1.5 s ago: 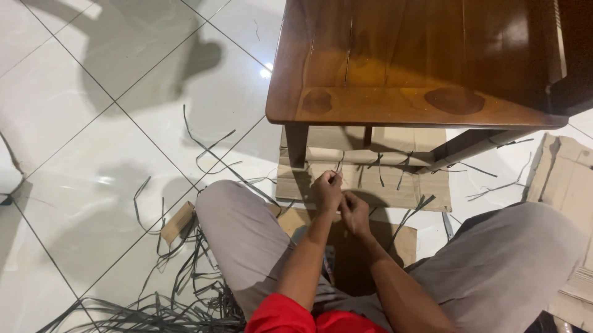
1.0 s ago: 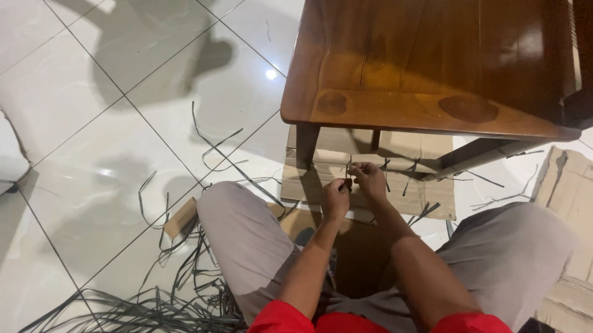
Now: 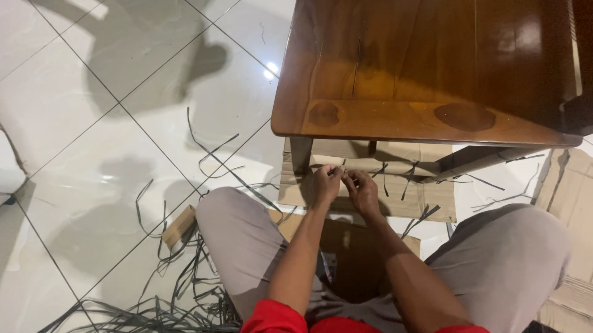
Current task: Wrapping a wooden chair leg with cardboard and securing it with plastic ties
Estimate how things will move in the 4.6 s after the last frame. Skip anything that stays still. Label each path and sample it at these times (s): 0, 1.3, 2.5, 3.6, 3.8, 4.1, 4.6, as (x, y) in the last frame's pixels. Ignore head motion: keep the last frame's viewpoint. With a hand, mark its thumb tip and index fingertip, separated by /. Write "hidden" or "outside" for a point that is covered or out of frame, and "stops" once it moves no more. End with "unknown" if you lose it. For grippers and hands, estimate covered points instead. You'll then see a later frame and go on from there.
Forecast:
left hand: (339, 168)/(342, 174) (340, 178)/(342, 170) (342, 154)/(340, 159) (341, 155)/(342, 157) stops
right hand: (344, 177)/(345, 177) (348, 174)/(345, 177) (349, 185)/(347, 178) (352, 178)/(352, 177) (356, 166)/(349, 162) (351, 169)/(346, 163) (344, 162)/(346, 163)

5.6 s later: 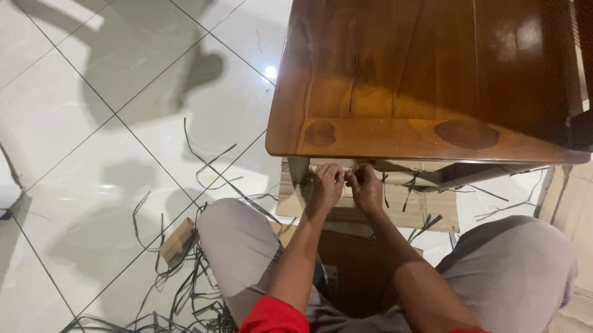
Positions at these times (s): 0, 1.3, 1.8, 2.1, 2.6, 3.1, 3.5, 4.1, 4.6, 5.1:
black plastic tie: (347, 174) (344, 173) (345, 173) (345, 173) (343, 176) (341, 179) (340, 181) (337, 184) (336, 178) (336, 178)
left hand: (342, 176)/(343, 173) (342, 173)/(342, 170) (342, 176)/(344, 174) (341, 175)/(343, 173) (336, 171)/(337, 170) (334, 170)/(337, 167) (338, 170)/(337, 168) (335, 170)/(335, 169) (325, 168)/(327, 157) (269, 142)/(276, 143)
right hand: (347, 173)/(352, 175) (348, 177)/(345, 175) (347, 175)/(346, 175) (345, 175)/(345, 176) (347, 187)/(348, 187) (345, 203)/(345, 199) (346, 206)/(341, 198) (341, 215)/(337, 210) (362, 202)/(359, 202) (488, 137)/(508, 131)

